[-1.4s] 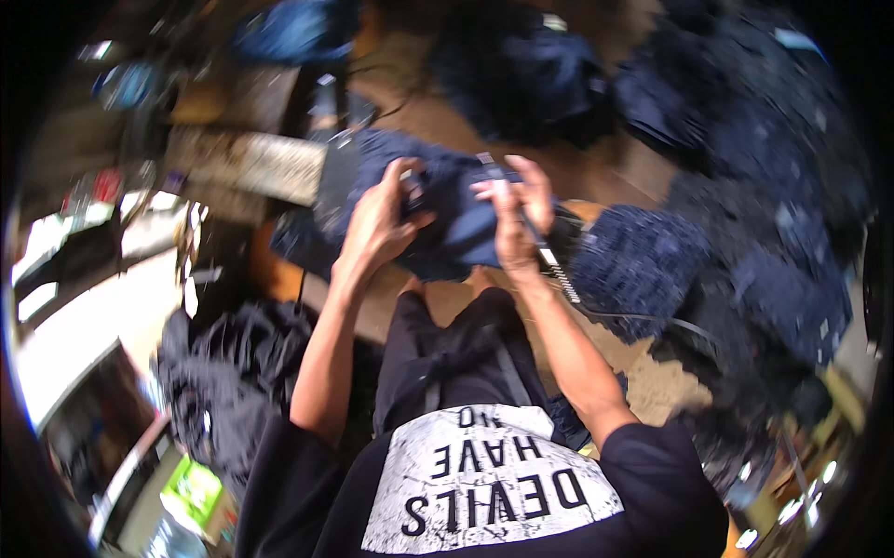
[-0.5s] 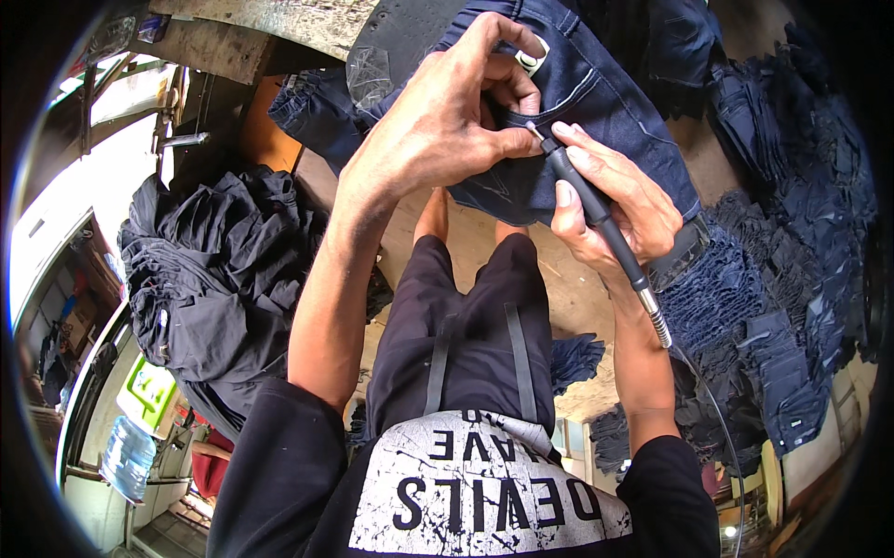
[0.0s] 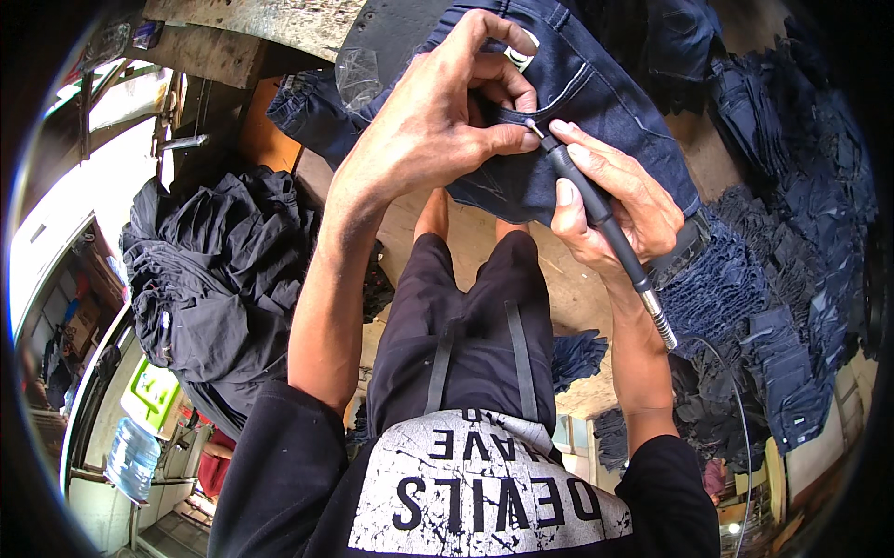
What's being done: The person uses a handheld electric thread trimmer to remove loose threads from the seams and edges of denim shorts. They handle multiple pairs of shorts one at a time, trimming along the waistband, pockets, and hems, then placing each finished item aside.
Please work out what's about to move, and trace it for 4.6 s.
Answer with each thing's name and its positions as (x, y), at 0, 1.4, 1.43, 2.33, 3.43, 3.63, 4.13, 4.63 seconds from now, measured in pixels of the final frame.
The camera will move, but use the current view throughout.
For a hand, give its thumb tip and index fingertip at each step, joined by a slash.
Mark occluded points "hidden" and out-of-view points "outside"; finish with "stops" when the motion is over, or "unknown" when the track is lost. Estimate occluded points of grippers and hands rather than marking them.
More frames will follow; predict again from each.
black pen-shaped rotary trimmer: (596, 211) (615, 213) (614, 205) (627, 199) (655, 195) (676, 247) (697, 241) (639, 235)
dark blue denim shorts: (566, 119) (572, 129) (571, 121) (564, 113) (560, 118) (510, 85) (441, 48) (483, 99)
left hand: (544, 140)/(537, 57) (528, 146)/(520, 51) (528, 145)/(519, 50) (528, 150)/(515, 49) (539, 131)/(535, 51) (484, 26)/outside (614, 85)/(611, 58) (631, 64)/(627, 43)
right hand: (564, 177)/(571, 143) (593, 180)/(603, 146) (593, 178)/(603, 144) (605, 163)/(621, 131) (638, 141)/(646, 121) (663, 199)/(679, 174) (683, 189)/(675, 164) (611, 207)/(608, 183)

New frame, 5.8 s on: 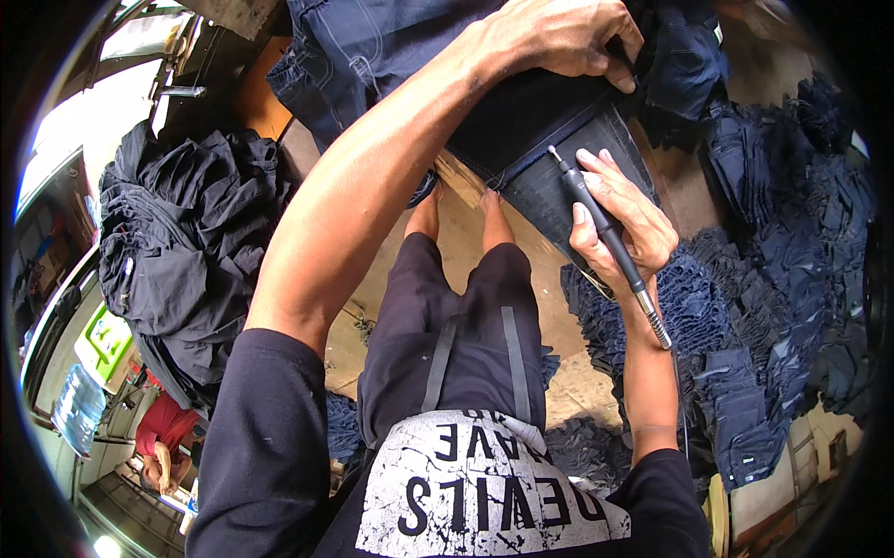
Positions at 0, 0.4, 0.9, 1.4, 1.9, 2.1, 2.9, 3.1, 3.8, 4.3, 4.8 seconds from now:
black pen-shaped rotary trimmer: (605, 234) (618, 222) (614, 227) (605, 231) (585, 244) (586, 242) (609, 251) (609, 255) (587, 260) (598, 255) (612, 249)
dark blue denim shorts: (468, 63) (467, 61) (467, 62) (466, 66) (470, 66) (469, 61) (480, 80) (486, 88) (490, 94) stops
left hand: (624, 79)/(625, 61) (622, 76)/(621, 59) (621, 77)/(624, 60) (624, 78)/(629, 60) (625, 79)/(629, 63) (621, 78)/(625, 61) (469, 168)/(471, 161) (485, 171)/(485, 164) stops
right hand: (586, 200)/(587, 174) (594, 191)/(605, 164) (594, 194)/(599, 168) (581, 201)/(587, 174) (560, 219)/(560, 196) (561, 216)/(562, 191) (589, 213)/(597, 188) (586, 220)/(593, 195) (567, 230)/(569, 205) (577, 225)/(582, 198) (590, 218)/(598, 192)

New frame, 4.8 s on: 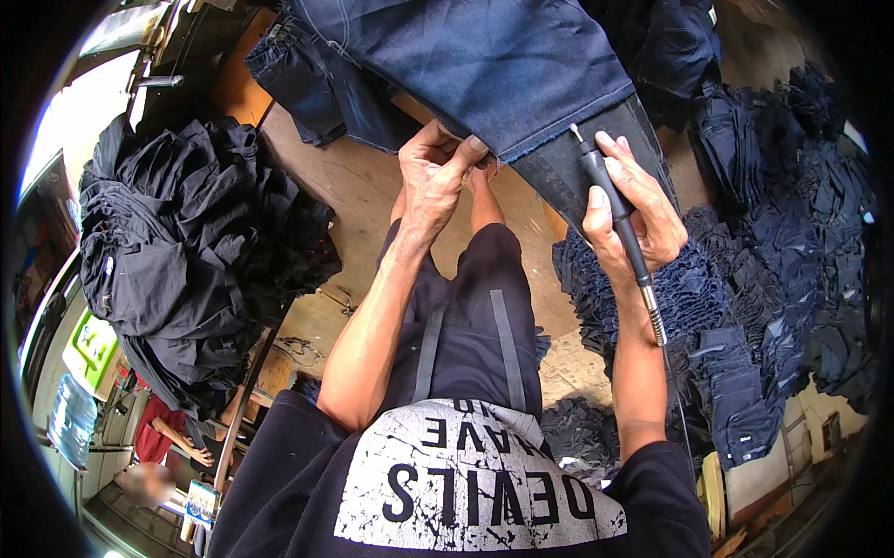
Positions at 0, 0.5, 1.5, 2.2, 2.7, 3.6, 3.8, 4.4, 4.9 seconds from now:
black pen-shaped rotary trimmer: (622, 218) (640, 212) (640, 211) (618, 216) (601, 229) (634, 215) (689, 240) (631, 145) (705, 284)
dark blue denim shorts: (489, 56) (487, 56) (490, 58) (493, 59) (492, 61) (463, 42) (456, 1) (473, 24) (641, 206)
left hand: (482, 137)/(477, 133) (486, 139)/(480, 134) (487, 135)/(484, 126) (488, 130)/(483, 126) (491, 132)/(484, 123) (480, 134)/(477, 133) (393, 126)/(372, 93) (344, 16)/(327, 6) (602, 139)/(579, 117)
right hand: (597, 186)/(606, 156) (616, 175)/(632, 150) (612, 179)/(630, 152) (597, 187)/(605, 157) (577, 198)/(580, 170) (619, 180)/(633, 150) (690, 177)/(687, 154) (607, 79)/(632, 73) (733, 240)/(729, 235)

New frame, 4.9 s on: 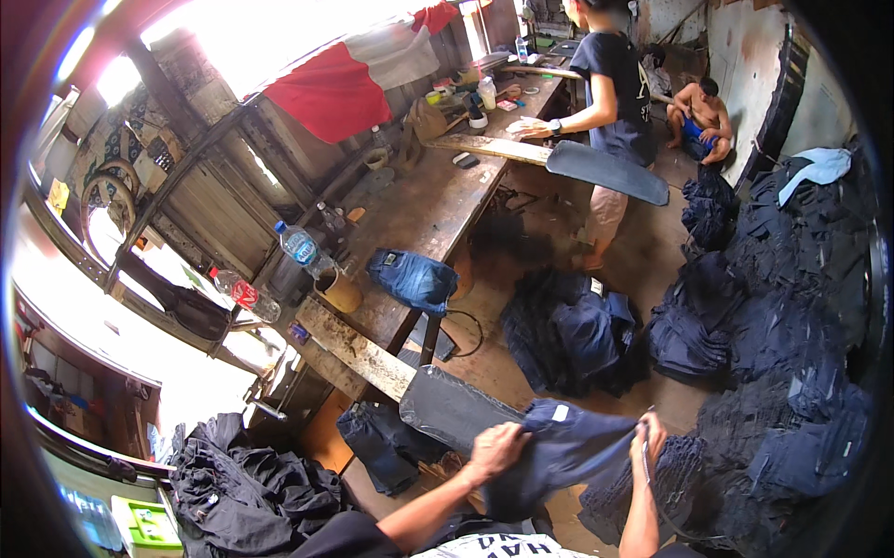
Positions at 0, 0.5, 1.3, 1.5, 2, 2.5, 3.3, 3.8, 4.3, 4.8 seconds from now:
black pen-shaped rotary trimmer: (644, 453) (510, 464) (514, 422) (512, 424) (474, 444) (471, 447) (475, 442) (475, 439) stops
dark blue denim shorts: (562, 449) (462, 404) (457, 414) (455, 410) stops
left hand: (523, 433)/(512, 430) (433, 369)/(411, 355) (460, 432)/(443, 416) (457, 432)/(435, 412) (450, 436)/(422, 413) stops
right hand: (638, 418)/(640, 418) (489, 444)/(491, 431) (497, 408)/(497, 397) (494, 409)/(495, 399) (463, 436)/(457, 426) (460, 442)/(454, 432) (465, 439)/(457, 427) (466, 435)/(458, 424) (466, 432)/(460, 421) (468, 428)/(464, 417)

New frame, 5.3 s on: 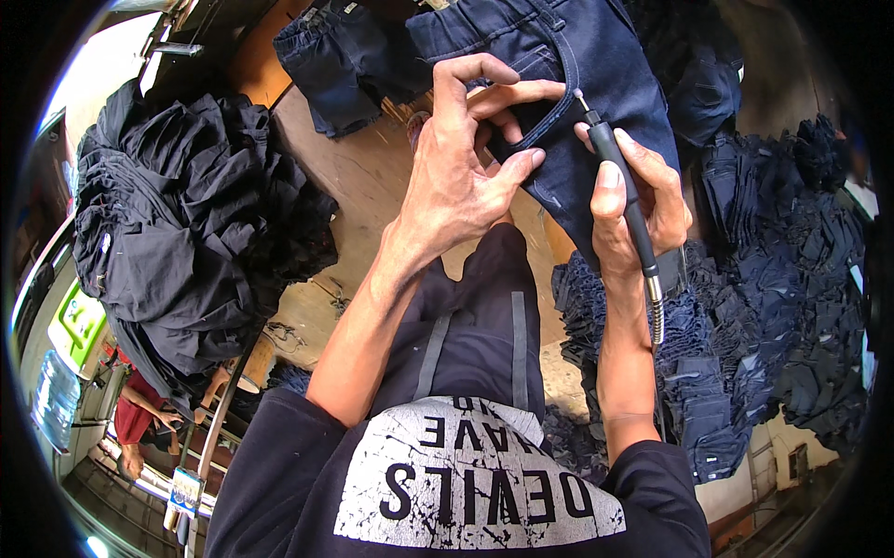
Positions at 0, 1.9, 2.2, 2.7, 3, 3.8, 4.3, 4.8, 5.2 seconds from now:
black pen-shaped rotary trimmer: (629, 199) (608, 275) (611, 266) (619, 260) (627, 259) (619, 263) (651, 255) (619, 261) (630, 257)
dark blue denim shorts: (576, 100) (545, 91) (546, 86) (546, 86) (546, 85) (543, 83) (532, 74) stops
left hand: (540, 157)/(501, 82) (529, 196)/(513, 196) (529, 190)/(517, 184) (528, 186)/(511, 188) (528, 186)/(510, 188) (524, 184)/(510, 189) (485, 146)/(497, 147) (498, 140)/(509, 133) (498, 140)/(504, 136)
right hand: (599, 161)/(618, 136) (589, 243)/(594, 226) (592, 235)/(598, 215) (606, 230)/(612, 205) (610, 223)/(620, 201) (601, 230)/(611, 208) (633, 222)/(643, 201) (600, 231)/(608, 209) (608, 225)/(620, 202)

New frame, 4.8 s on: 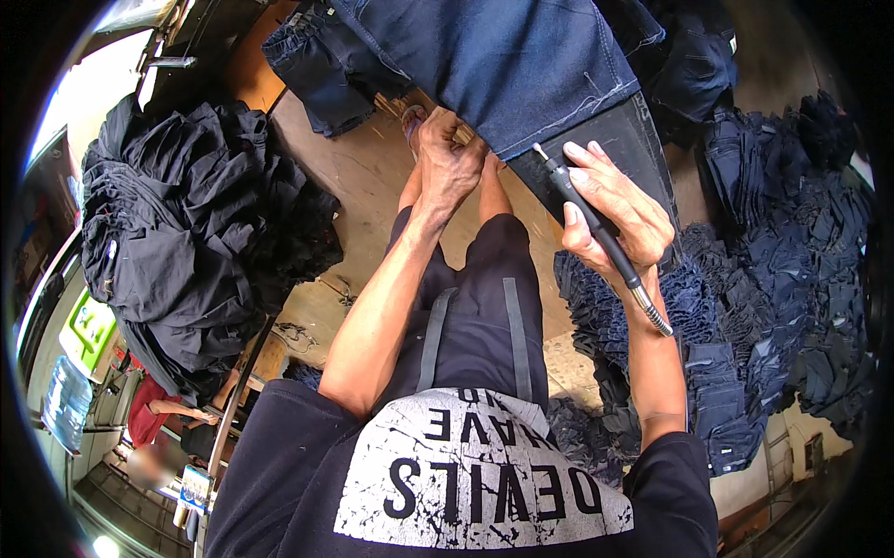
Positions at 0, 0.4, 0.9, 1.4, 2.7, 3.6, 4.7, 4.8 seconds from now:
black pen-shaped rotary trimmer: (595, 227) (608, 223) (619, 216) (629, 212) (636, 208) (604, 225) (567, 69) (591, 83)
dark blue denim shorts: (500, 56) (499, 55) (498, 53) (499, 55) (502, 57) (504, 58) (452, 12) (487, 3)
left hand: (472, 119)/(483, 112) (473, 120)/(479, 115) (470, 123)/(473, 119) (466, 125)/(474, 121) (459, 124)/(479, 113) (468, 121)/(479, 111) outside outside
right hand: (573, 197)/(576, 172) (581, 191)/(589, 163) (595, 183)/(605, 156) (608, 177)/(617, 148) (617, 172)/(627, 146) (579, 194)/(583, 166) (564, 35)/(582, 22) (584, 47)/(597, 35)

